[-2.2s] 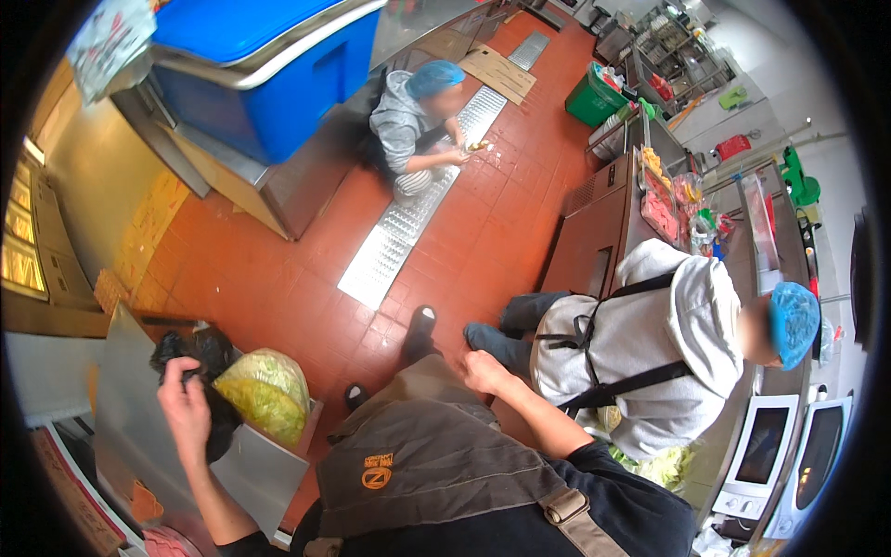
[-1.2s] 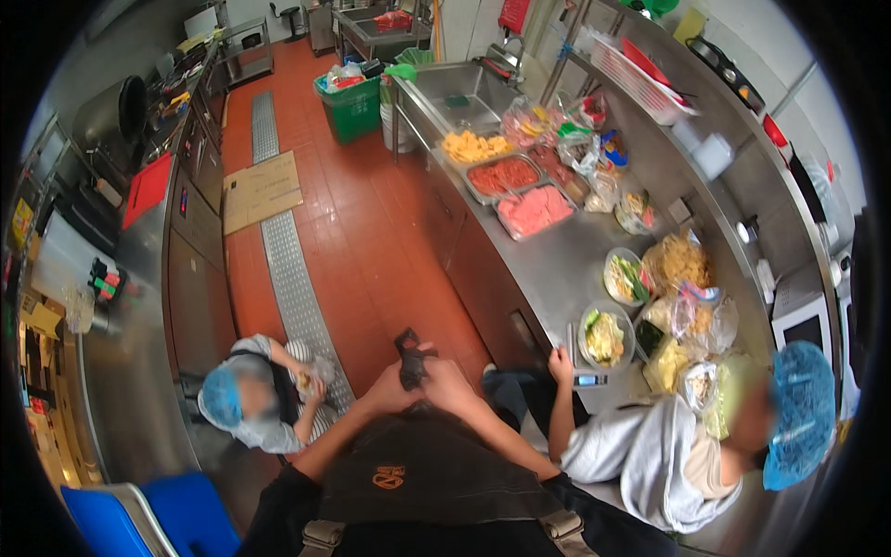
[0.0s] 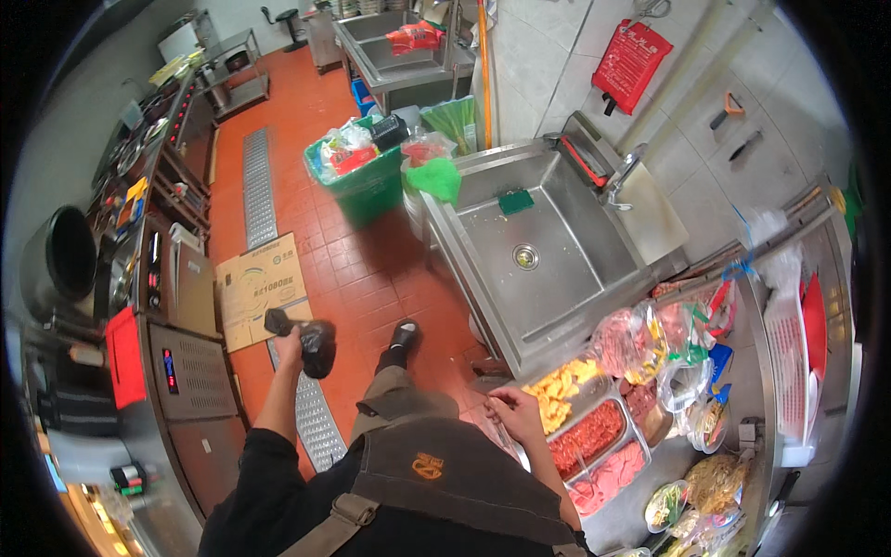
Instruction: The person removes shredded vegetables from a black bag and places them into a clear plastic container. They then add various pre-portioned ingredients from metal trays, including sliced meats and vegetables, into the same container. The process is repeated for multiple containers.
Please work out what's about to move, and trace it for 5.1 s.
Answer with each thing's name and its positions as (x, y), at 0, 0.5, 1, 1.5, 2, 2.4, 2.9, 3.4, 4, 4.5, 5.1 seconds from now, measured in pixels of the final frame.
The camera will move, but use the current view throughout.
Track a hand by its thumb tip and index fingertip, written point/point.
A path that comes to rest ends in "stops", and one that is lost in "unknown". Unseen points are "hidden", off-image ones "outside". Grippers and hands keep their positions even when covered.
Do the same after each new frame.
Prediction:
black plastic bag: (309, 343) (392, 123) (427, 139) stops
clear bowl of bok choy and bean sprouts: (667, 505) (667, 505) (667, 505) (667, 505) (667, 505) (664, 498) (672, 477) (656, 425) (667, 425) (673, 418) (685, 400)
left hand: (298, 325)/(298, 325) (383, 134)/(377, 136) (377, 193)/(374, 187) (361, 308)/(362, 304) (461, 283)/(454, 291) (439, 320)/(434, 314) (603, 443)/(604, 434) (598, 418)/(604, 408) (607, 420)/(613, 412) (620, 416)/(625, 403) (627, 410)/(632, 389)
right hand: (490, 401)/(490, 396) (475, 350)/(476, 348) (469, 378)/(473, 378) (525, 464)/(523, 459) (596, 513)/(597, 504) (638, 506)/(631, 503) (642, 501)/(636, 500) (679, 411)/(674, 414) (669, 402)/(670, 397) (683, 415)/(683, 411) (706, 352)/(710, 348)

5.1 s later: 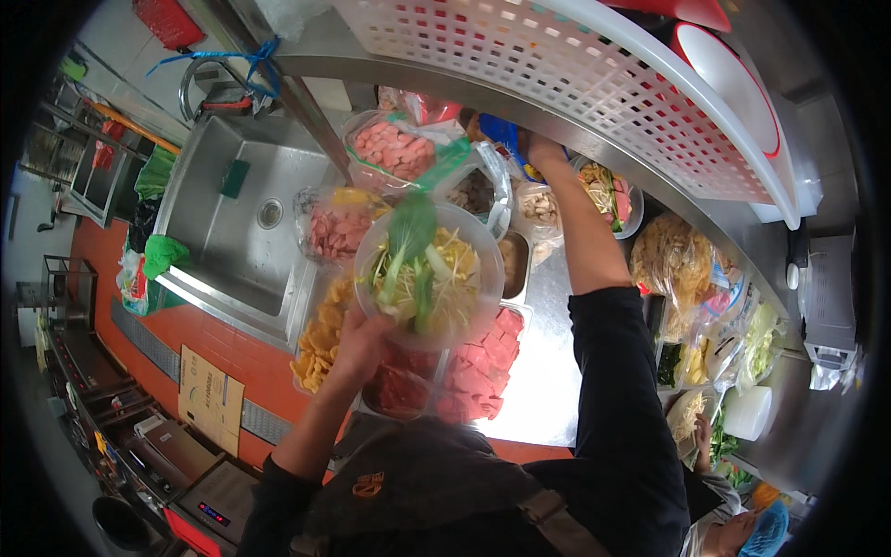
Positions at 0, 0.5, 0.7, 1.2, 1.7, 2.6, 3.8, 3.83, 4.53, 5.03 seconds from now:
clear bowl of bok choy and bean sprouts: (429, 274) (388, 259) (359, 275) (324, 275) (324, 286) (290, 362) (283, 373) (288, 371) (302, 368) (313, 378)
golden tofu cube: hidden (364, 287) (344, 311) (323, 305) (318, 316) (301, 374) hidden hidden hidden hidden
round pink sausage slices: hidden hidden hidden hidden hidden (342, 229) (336, 308) (334, 315) (318, 342) (326, 357)
left hand: (389, 321)/(390, 284) (370, 311)/(372, 279) (353, 332)/(353, 300) (331, 335)/(328, 298) (327, 342)/(325, 308) (312, 396)/(305, 358) (307, 391)/(294, 340) (309, 389)/(297, 339) (297, 395)/(297, 372) (313, 412)/(309, 383)
right hand: (520, 126)/(525, 116) (437, 87)/(440, 82) (446, 86)/(450, 80) (443, 90)/(439, 77) (377, 144)/(376, 134) (349, 232)/(342, 214) (329, 296)/(322, 293) (328, 305)/(320, 303) (448, 205)/(459, 198) (467, 195)/(470, 188)

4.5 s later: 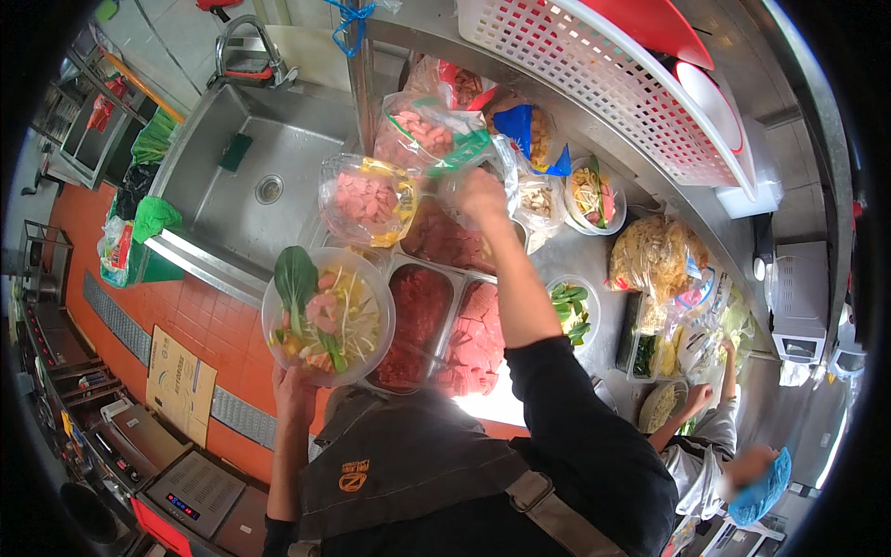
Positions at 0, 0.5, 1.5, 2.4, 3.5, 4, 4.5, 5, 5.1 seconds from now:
clear bowl of bok choy and bean sprouts: (329, 316) (337, 329) (355, 330) (350, 329) (308, 366) (272, 351) (277, 323) (286, 312) (291, 310)
round pink sausage slices: (323, 309) (330, 324) (350, 323) hidden hidden hidden hidden hidden hidden
yellow dumpling pieces: hidden hidden hidden hidden hidden (352, 272) (359, 264) (335, 284) (328, 312)
left hand: (297, 362)/(298, 340) (313, 380)/(310, 352) (321, 370)/(324, 350) (325, 372)/(322, 342) (295, 406)/(288, 379) (252, 389)/(249, 370) (258, 364)/(254, 330) (269, 353)/(262, 319) (271, 352)/(269, 324)
right hand: (457, 190)/(466, 185) (468, 186)/(470, 181) (467, 176)/(469, 174) (439, 247)/(440, 229) (392, 263)/(384, 253) (363, 262)/(363, 252) (366, 268)/(372, 250) (337, 293)/(344, 287) (336, 307)/(340, 300)

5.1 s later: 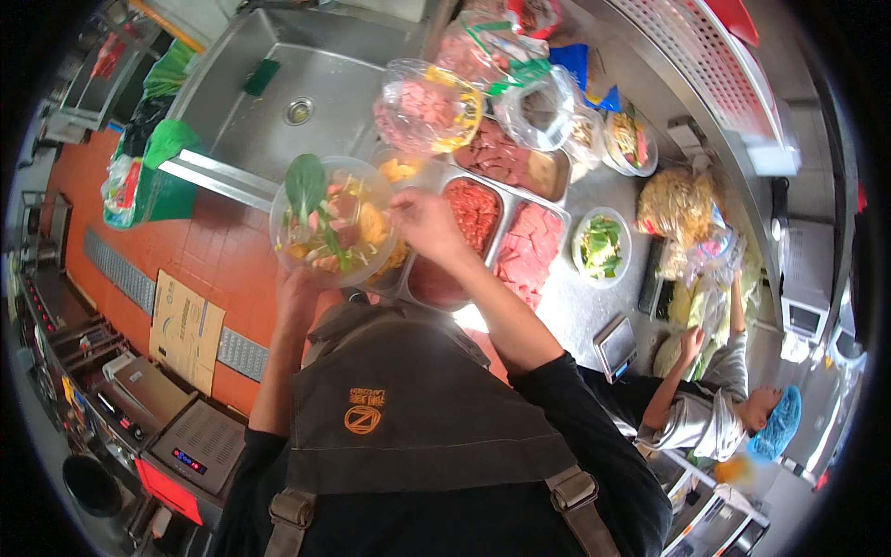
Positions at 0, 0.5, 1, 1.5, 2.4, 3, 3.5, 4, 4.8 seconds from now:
clear bowl of bok choy and bean sprouts: (334, 220) (326, 234) (344, 230) (373, 215) (364, 219) (374, 211) (390, 209) (394, 206) (389, 220)
golden tofu cube: hidden hidden (305, 261) (331, 238) (322, 244) (333, 234) (349, 230) (351, 226) (345, 241)
yellow dumpling pieces: (373, 223) (364, 233) (384, 231) (410, 224) (402, 230) (413, 223) hidden hidden (426, 228)
red marinated meat slice: hidden hidden (475, 214) (490, 206) (386, 210) (397, 202) hidden hidden hidden
red marinated meat slice: hidden hidden hidden hidden (467, 217) (483, 211) (452, 221) (417, 233) (406, 258)
left hand: (310, 265)/(307, 236) (299, 278)/(302, 257) (320, 280)/(320, 249) (347, 258)/(345, 223) (337, 266)/(336, 232) (348, 253)/(346, 216) (364, 250)/(363, 209) (367, 250)/(368, 210) (357, 257)/(362, 230)
right hand: (390, 212)/(394, 206) (451, 203)/(451, 192) (473, 217)/(471, 213) (498, 195)/(495, 185) (467, 221)/(470, 213) (482, 207)/(481, 207) (430, 214)/(423, 199) (433, 235)/(410, 220) (539, 238)/(543, 238)

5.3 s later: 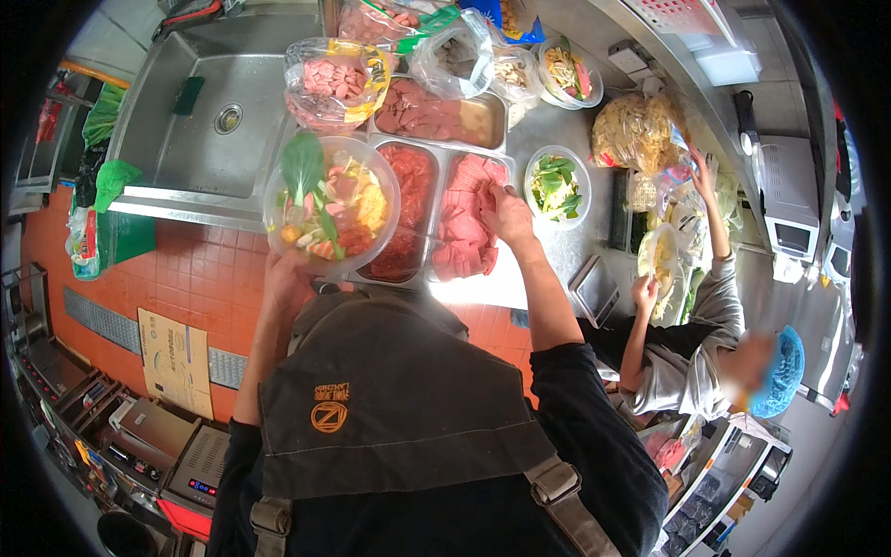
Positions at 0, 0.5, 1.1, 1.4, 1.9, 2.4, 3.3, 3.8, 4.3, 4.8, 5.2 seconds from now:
clear bowl of bok choy and bean sprouts: (331, 205) (337, 205) (344, 203) (358, 194) (376, 202) (384, 207) (261, 109) (271, 74) stops
clear bowl of leafy greens and cabbage: (557, 187) (557, 187) (557, 187) (557, 187) (557, 187) (557, 187) (557, 187) (557, 187) (547, 188) (533, 171) (456, 169)
golden tofu cube: (290, 234) (294, 233) (301, 231) (313, 220) (327, 218) hidden hidden hidden hidden hidden hidden
red marinated meat slice: (355, 240) (360, 242) (367, 237) (379, 231) hidden hidden hidden hidden hidden hidden hidden
pink luncheon meat slices: (487, 195) (497, 202) (520, 174) (405, 199) (412, 217) (339, 150) (276, 95) hidden hidden hidden hidden
left hand: (303, 250)/(306, 220) (307, 254)/(307, 220) (315, 254)/(316, 220) (328, 244)/(327, 209) (342, 248)/(339, 201) (352, 253)/(344, 213) (259, 122)/(260, 114) (253, 130)/(259, 115) (518, 167)/(519, 152) (486, 165)/(492, 148) (401, 188)/(401, 166)
right hand: (483, 205)/(492, 192) (498, 200)/(496, 200) (520, 169)/(515, 174) (424, 208)/(412, 203) (421, 139)/(415, 135) (361, 198)/(349, 191) (376, 239)/(374, 226) (530, 236)/(527, 232) (553, 248)/(550, 243) (547, 92)/(541, 88) (490, 83)/(490, 81)

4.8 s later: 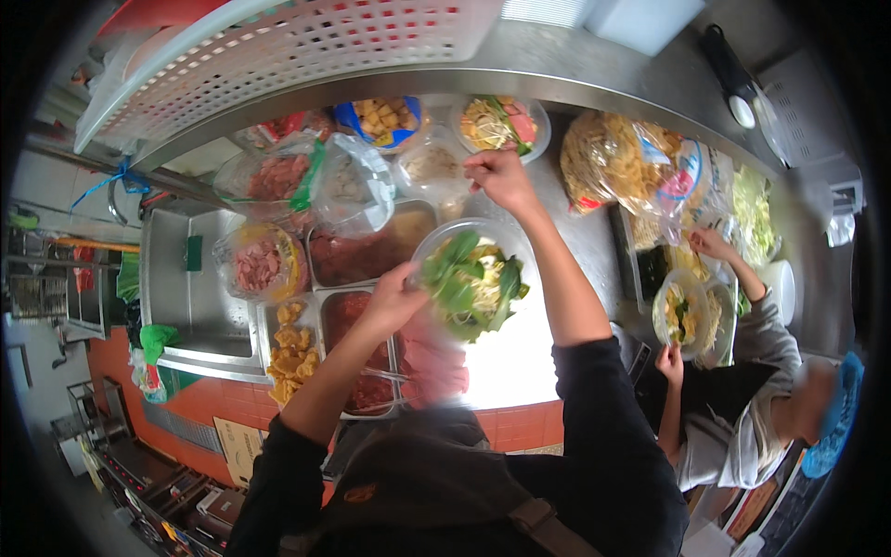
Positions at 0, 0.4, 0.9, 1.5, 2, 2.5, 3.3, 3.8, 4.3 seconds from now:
clear bowl of leafy greens and cabbage: (475, 280) (384, 314) (385, 307) (391, 284) (382, 283) (362, 281) (329, 318) (297, 308) (297, 311)
golden tofu cube: hidden hidden hidden hidden hidden (390, 106) (320, 329) (291, 321) (289, 331)
left hand: (424, 291)/(429, 266) (341, 348)/(342, 321) (342, 345)/(343, 320) (353, 324)/(356, 305) (350, 323)/(348, 301) (333, 328)/(329, 299) (305, 364)/(300, 339) (279, 358)/(273, 331) (280, 361)/(275, 335)
right hand: (469, 172)/(463, 168) (427, 175)/(430, 169) (429, 168)/(432, 165) (424, 190)/(419, 189) (356, 95)/(362, 78) (378, 105)/(385, 89) (274, 102)/(279, 81) (265, 116)/(275, 102) (285, 177)/(286, 168)

